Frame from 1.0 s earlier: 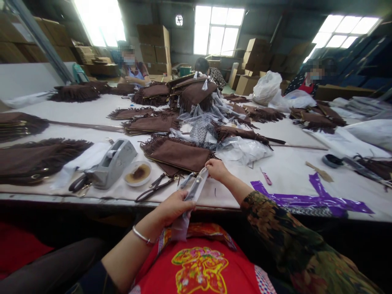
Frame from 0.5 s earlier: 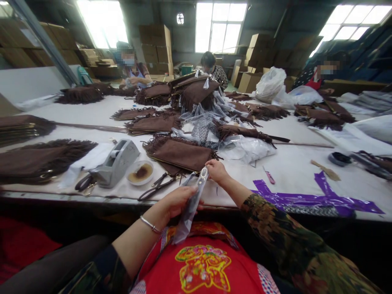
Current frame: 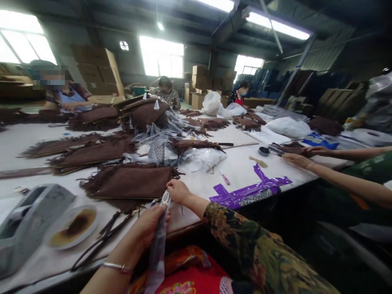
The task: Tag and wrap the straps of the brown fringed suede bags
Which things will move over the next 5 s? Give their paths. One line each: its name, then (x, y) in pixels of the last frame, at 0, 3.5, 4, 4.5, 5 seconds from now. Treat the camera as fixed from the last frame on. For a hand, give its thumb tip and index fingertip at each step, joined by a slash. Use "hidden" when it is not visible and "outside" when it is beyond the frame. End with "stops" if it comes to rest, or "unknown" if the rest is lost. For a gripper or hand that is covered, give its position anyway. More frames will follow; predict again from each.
clear plastic strap sleeve: (159, 237) (143, 271) (147, 255) (159, 228) (158, 229)
left hand: (168, 206)/(166, 210) (157, 218)/(160, 220) (158, 220)/(161, 229) (159, 221)/(161, 222) (158, 224)/(161, 217)
right hand: (170, 187)/(166, 187) (57, 245)/(77, 241) (155, 220)/(163, 222) (159, 218)/(167, 221) (159, 220)/(165, 223)

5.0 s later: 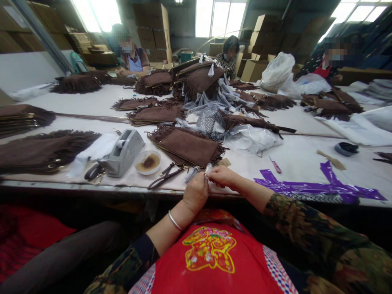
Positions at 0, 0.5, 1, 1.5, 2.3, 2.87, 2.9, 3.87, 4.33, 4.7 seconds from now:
clear plastic strap sleeve: (205, 184) (201, 199) (203, 199) (209, 202) (209, 201) (214, 202) (215, 201) (219, 202) (223, 204) (219, 207)
left hand: (206, 179)/(208, 176) (207, 177)/(206, 179) (208, 178)/(210, 182) (215, 183)/(214, 188) (210, 180)/(208, 182) (205, 181)/(203, 181) (205, 181)/(202, 181) unknown

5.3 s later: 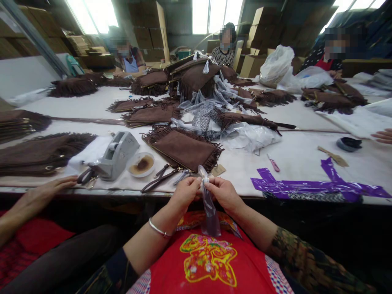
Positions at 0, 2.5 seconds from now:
stack of brown fringed suede bags: (184, 149) (196, 64)
clear plastic strap sleeve: (209, 204) (213, 23)
left hand: (203, 179)/(203, 183) (206, 3)/(207, 14)

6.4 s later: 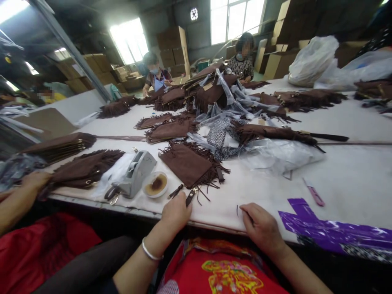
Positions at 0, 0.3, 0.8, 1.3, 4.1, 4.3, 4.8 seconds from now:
brown fringed suede bag: (189, 164) (189, 164) (189, 164) (196, 168) (205, 158) stops
brown wrist strap with gold clasp: (189, 200) (207, 214) (215, 210) (232, 217) (198, 220) (198, 218) (201, 212)
left hand: (190, 204)/(188, 200) (214, 197)/(214, 201) (192, 190)/(192, 192) (188, 170)/(187, 172) (201, 194)/(208, 196) (201, 196)/(207, 196) (204, 194)/(209, 194)
right hand: (244, 212)/(239, 209) (240, 213)/(236, 208) (220, 219)/(223, 227) (242, 235)/(237, 237) (186, 184)/(194, 194) (218, 164)/(218, 167) (232, 144)/(232, 144)

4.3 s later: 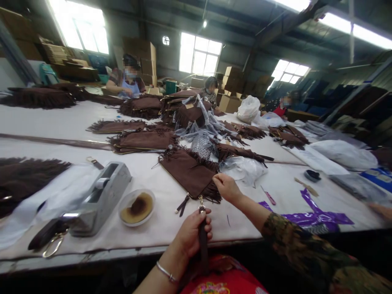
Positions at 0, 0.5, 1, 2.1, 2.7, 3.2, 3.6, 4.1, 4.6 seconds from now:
brown wrist strap with gold clasp: (203, 238) (205, 229) (205, 234) (220, 234) (219, 213) (220, 226) (220, 230) (217, 232) (214, 232)
clear plastic strap sleeve: hidden hidden hidden (238, 226) (240, 250) (239, 260) (242, 274) (225, 244) (224, 242)
left hand: (206, 212)/(208, 212) (208, 209)/(210, 209) (208, 209)/(210, 209) (230, 222)/(225, 226) (230, 219)/(224, 211) (225, 226)/(223, 224) (203, 201)/(205, 200) (206, 206)/(204, 205) (204, 212)/(203, 214)
right hand: (215, 178)/(213, 181) (216, 160)/(214, 160) (222, 160)/(222, 158) (234, 202)/(232, 208) (236, 241)/(238, 246) (232, 245)/(230, 249) (236, 257)/(235, 263) (209, 210)/(207, 209) (201, 207)/(194, 201)

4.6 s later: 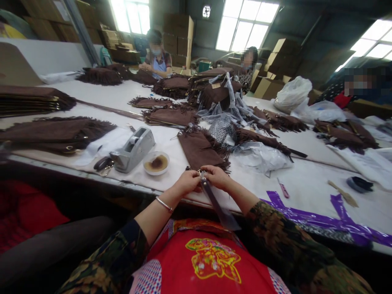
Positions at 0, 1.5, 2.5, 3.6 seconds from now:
brown wrist strap with gold clasp: (211, 196) (201, 208) (192, 207) (186, 216)
clear plastic strap sleeve: (218, 206) (202, 212) (190, 211) (184, 221)
left hand: (206, 179)/(204, 179) (208, 188)/(205, 186) (202, 183)/(205, 184) (201, 185)/(200, 190)
right hand: (204, 175)/(200, 170) (203, 164)/(204, 168) (204, 170)/(204, 173) (202, 184)/(200, 187)

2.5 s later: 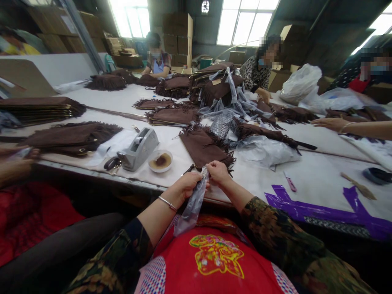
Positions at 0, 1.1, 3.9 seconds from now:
brown wrist strap with gold clasp: (195, 201) (190, 209) hidden
clear plastic strap sleeve: (194, 205) (187, 214) hidden
left hand: (204, 178)/(207, 179) (203, 180)/(202, 184) unknown
right hand: (206, 165)/(206, 169) (205, 179)/(202, 182) (179, 171)/(184, 172)

